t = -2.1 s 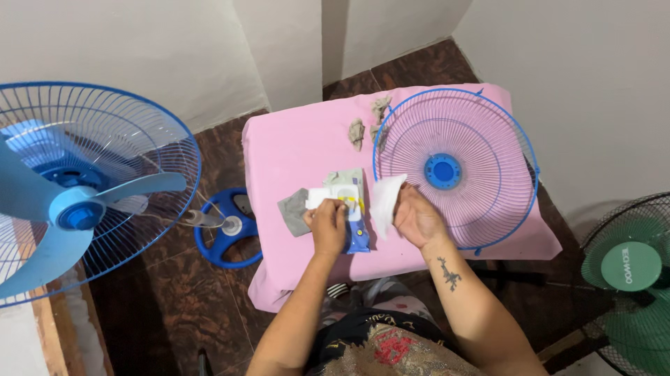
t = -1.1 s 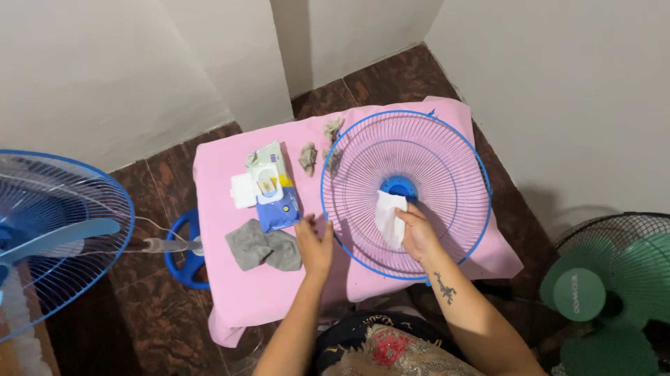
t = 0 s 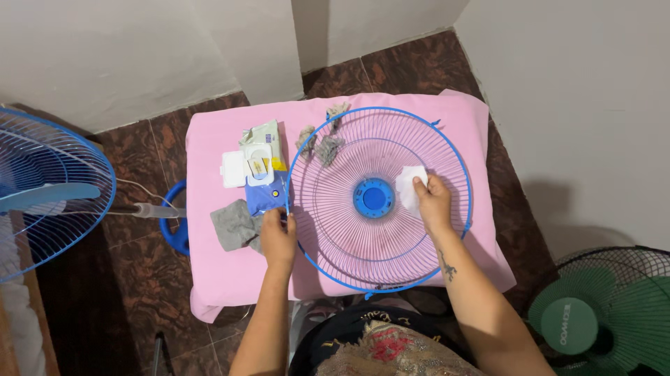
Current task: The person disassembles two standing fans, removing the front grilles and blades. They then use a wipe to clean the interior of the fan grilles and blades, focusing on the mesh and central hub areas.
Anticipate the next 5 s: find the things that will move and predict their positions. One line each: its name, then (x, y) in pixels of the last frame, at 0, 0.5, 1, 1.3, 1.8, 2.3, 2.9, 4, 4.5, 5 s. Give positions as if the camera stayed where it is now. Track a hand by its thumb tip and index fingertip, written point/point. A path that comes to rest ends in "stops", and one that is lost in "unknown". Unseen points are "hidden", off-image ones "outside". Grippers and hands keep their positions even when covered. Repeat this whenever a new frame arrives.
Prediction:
blue round fan grille: (374, 197) (380, 196) (380, 193) (379, 193) (379, 192) (377, 191) (381, 186) stops
white wet wipe: (411, 187) (423, 171) (365, 181) (365, 178) (361, 175) (370, 165) (348, 189) (338, 184) (319, 190) (318, 205)
left hand: (291, 215)/(286, 214) (301, 212)/(295, 211) (301, 213)/(295, 211) (300, 214)/(295, 213) (301, 214)/(296, 215) (302, 215)/(299, 215) (306, 216)/(301, 211) (310, 222)/(305, 216) stops
right hand: (416, 179)/(412, 181) (428, 166)/(429, 159) (365, 190)/(370, 170) (345, 202)/(366, 173) (359, 193)/(354, 183) (387, 162)/(386, 158) (350, 204)/(347, 189) (336, 195)/(334, 191) (316, 204)/(313, 199) (316, 203)/(314, 198)

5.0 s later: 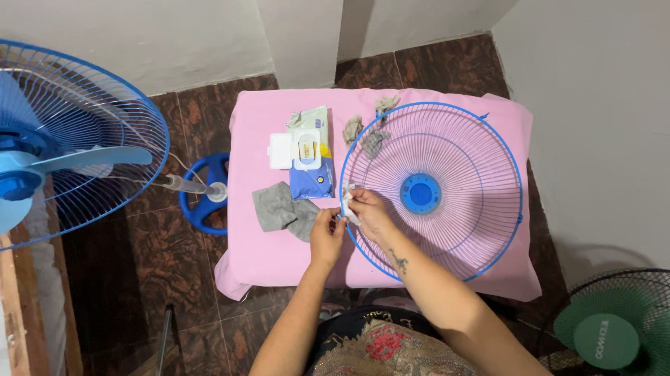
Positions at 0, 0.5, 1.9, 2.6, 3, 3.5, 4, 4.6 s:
white wet wipe: (351, 203) (363, 204) (355, 222) (354, 219) (364, 220) (383, 179) (356, 197) (388, 197)
left hand: (345, 220)/(340, 212) (340, 211)/(338, 203) (335, 210)/(339, 211) (351, 216)/(349, 211) (357, 219)/(360, 207) (332, 218)/(320, 200) (334, 221)/(333, 216) (329, 217)/(325, 210)
right hand: (349, 200)/(348, 195) (378, 203)/(375, 197) (371, 228)/(369, 207) (361, 225)/(354, 209) (365, 217)/(365, 211) (387, 195)/(378, 185) (355, 206)/(352, 198) (390, 206)/(388, 195)

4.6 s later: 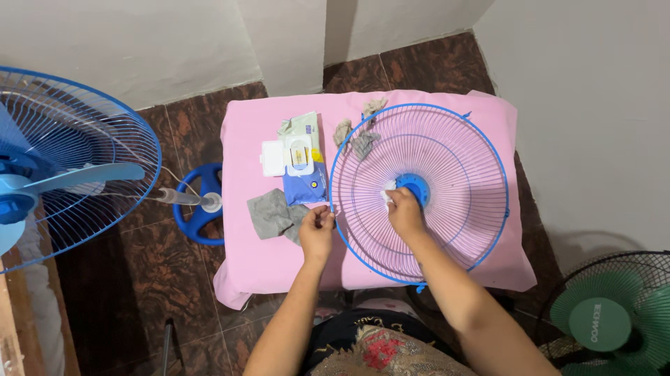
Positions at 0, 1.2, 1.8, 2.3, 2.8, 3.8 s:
blue round fan grille: (411, 192) (399, 199) stops
white wet wipe: (388, 193) (331, 224) (382, 198) (359, 214) (347, 221) (332, 234)
left hand: (331, 216)/(326, 209) (322, 222)/(322, 220) (324, 233)/(323, 229) (329, 240)/(327, 233) (329, 239)/(327, 233) (324, 233)/(325, 223)
right hand: (390, 202)/(388, 191) (332, 225)/(328, 216) (384, 209)/(381, 201) (359, 224)/(354, 217) (344, 230)/(343, 226) (340, 234)/(332, 225)

